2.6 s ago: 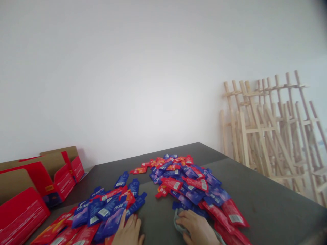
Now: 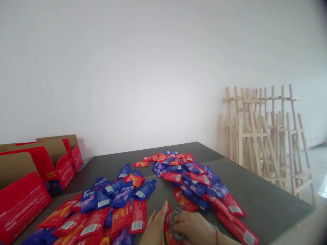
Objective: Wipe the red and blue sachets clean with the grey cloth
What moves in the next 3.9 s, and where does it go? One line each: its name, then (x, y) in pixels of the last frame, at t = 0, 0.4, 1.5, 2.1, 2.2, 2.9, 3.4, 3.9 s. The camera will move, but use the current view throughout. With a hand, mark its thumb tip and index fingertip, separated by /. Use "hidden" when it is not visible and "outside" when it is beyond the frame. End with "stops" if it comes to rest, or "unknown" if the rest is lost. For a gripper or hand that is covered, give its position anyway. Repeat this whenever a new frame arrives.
grey cloth: (176, 223) (170, 216) (172, 218) (177, 231) (177, 230) (175, 221) (181, 219) (177, 215)
red sachet: (170, 230) (172, 235) (174, 237) (171, 226) (172, 225) (170, 224) (176, 231) (154, 211)
left hand: outside/(167, 203) outside/(165, 203) outside/(166, 206) outside/(166, 207) outside/(166, 207) outside/(167, 206) (171, 236)/(173, 210) (147, 223)/(161, 209)
right hand: (180, 239)/(173, 235) (174, 240)/(170, 236) (175, 234)/(169, 230) outside outside (180, 239)/(172, 237) (183, 228)/(173, 224) (181, 225)/(172, 219)

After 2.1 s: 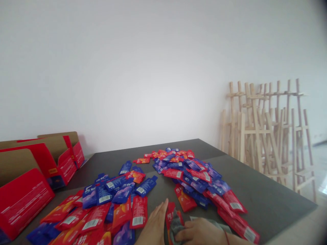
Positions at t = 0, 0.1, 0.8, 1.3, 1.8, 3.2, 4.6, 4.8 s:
grey cloth: (177, 226) (177, 225) (175, 216) (181, 214) (177, 211) (184, 211) (171, 213) (172, 220)
red sachet: (172, 221) (172, 220) (171, 219) (176, 226) (156, 206) (110, 209) stops
red sachet: (185, 199) (185, 199) (185, 199) (185, 199) (185, 199) (176, 221) (174, 231) (173, 214)
left hand: outside/(167, 203) outside/(166, 203) (166, 242)/(167, 201) (171, 230)/(173, 205) (148, 218)/(162, 205) (177, 239)/(170, 203) outside/(166, 198) outside/(168, 197)
right hand: outside outside (181, 234)/(172, 232) (183, 223)/(173, 219) (182, 220)/(172, 214) (190, 227)/(179, 223) (174, 233)/(172, 232) outside

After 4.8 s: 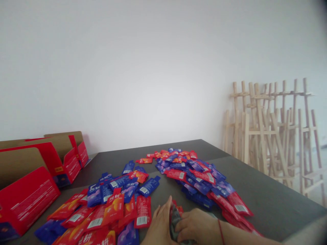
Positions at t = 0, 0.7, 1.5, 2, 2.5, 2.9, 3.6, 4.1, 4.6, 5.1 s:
grey cloth: (175, 221) (176, 209) (175, 206) (188, 217) (188, 216) (189, 215) (188, 221) (179, 210) (177, 209) (190, 210)
red sachet: (177, 214) (179, 229) (180, 229) (178, 222) (177, 221) (178, 213) (181, 223) (183, 232) (185, 233) (185, 227)
left hand: outside/(171, 198) outside/(170, 199) outside/(170, 199) outside/(173, 201) (173, 243)/(173, 209) (171, 229)/(177, 200) (177, 242)/(172, 202) outside/(171, 200) outside/(170, 198) outside/(180, 211)
right hand: outside (180, 228)/(176, 226) (178, 220)/(173, 216) (192, 240)/(183, 234) (194, 232)/(182, 227) (193, 226)/(183, 220) (194, 242)/(184, 236) (182, 231)/(180, 226) (177, 224)/(172, 219) (192, 221)/(185, 218)

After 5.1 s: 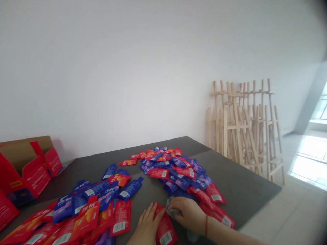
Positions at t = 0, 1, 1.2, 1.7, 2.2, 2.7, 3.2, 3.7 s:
grey cloth: (171, 208) (168, 206) (168, 205) (169, 205) (170, 203) (167, 219) (161, 202) (161, 208)
red sachet: (165, 227) (132, 211) stops
red sachet: (158, 174) (158, 174) (158, 174) (159, 182) (151, 235) (162, 223) (165, 221) (165, 224)
left hand: outside/(163, 210) (122, 202)/(131, 198) (147, 186)/(152, 180) (151, 183)/(156, 185) (148, 223)/(157, 209) (165, 236)/(163, 199) (165, 241)/(154, 194) (164, 243)/(154, 195)
right hand: (173, 219)/(166, 216) (172, 218)/(164, 211) (172, 218)/(164, 210) (172, 215)/(165, 209) (172, 211)/(165, 206) (172, 229)/(163, 225) (163, 213)/(160, 213) (165, 223)/(162, 221)

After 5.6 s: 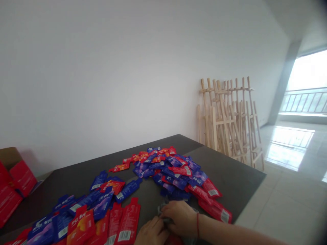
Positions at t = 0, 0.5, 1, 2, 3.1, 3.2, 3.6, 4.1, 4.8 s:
grey cloth: (164, 211) (167, 212) (166, 217) (174, 225) (160, 211) (160, 207) (168, 226) (178, 209) (178, 214)
red sachet: (173, 239) hidden hidden (128, 234) stops
blue sachet: (179, 195) (179, 195) (179, 195) (159, 224) (166, 231) (165, 228) (160, 224) (170, 231) (169, 227)
right hand: (167, 224)/(161, 222) (170, 228)/(164, 223) (165, 236)/(166, 236) (181, 244)/(170, 239) (163, 228)/(157, 224) (158, 216)/(154, 212) outside (180, 216)/(174, 215) (181, 223)/(173, 221)

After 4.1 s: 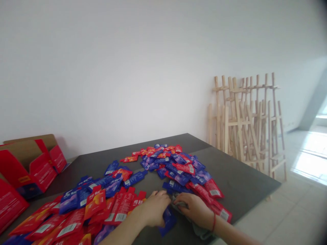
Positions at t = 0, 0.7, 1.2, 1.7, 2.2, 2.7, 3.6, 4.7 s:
grey cloth: (177, 202) (177, 206) (166, 202) (169, 216) (161, 214) (173, 200) (175, 209) (169, 193)
blue sachet: (168, 219) (167, 216) (168, 220) (159, 213) (162, 220) (168, 218) hidden (138, 211)
blue sachet: (177, 187) (177, 187) (177, 187) (177, 187) (177, 187) (177, 187) (177, 187) (163, 203)
left hand: (161, 227)/(172, 205) (150, 229)/(165, 217) (167, 238)/(158, 192) (160, 236)/(153, 194) (164, 236)/(155, 195) (166, 235)/(158, 199) (143, 208)/(150, 200) unknown
right hand: (179, 208)/(173, 207) (179, 214)/(171, 211) (170, 216)/(165, 213) (173, 235)/(168, 229) (165, 234)/(164, 229) (175, 214)/(169, 212) (176, 223)/(173, 220) (169, 200)/(164, 197)

